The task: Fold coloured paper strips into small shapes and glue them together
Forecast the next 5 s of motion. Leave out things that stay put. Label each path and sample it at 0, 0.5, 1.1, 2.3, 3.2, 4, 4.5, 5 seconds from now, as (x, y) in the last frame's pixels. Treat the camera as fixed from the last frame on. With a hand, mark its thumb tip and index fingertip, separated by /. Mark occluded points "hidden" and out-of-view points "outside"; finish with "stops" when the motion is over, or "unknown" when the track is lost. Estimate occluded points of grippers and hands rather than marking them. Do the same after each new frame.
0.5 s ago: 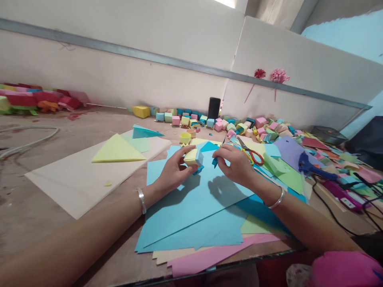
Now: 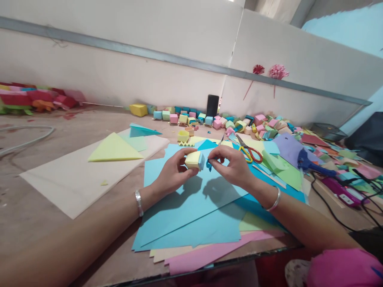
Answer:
yellow and light blue paper box: (194, 160) (196, 163) (196, 164) (197, 164) (197, 164) (199, 163) (206, 114) (203, 119)
left hand: (200, 170)/(197, 152) (200, 172)/(199, 155) (200, 174)/(200, 157) (201, 174)/(200, 157) (199, 174)/(198, 155) (195, 171)/(194, 150) (184, 163)/(188, 152) (185, 166)/(191, 156)
right hand: (212, 160)/(210, 161) (209, 163)/(210, 162) (209, 164)/(209, 165) (210, 166)/(208, 164) (210, 167)/(205, 158) (206, 171)/(201, 155) (207, 116)/(210, 114) (203, 121)/(209, 120)

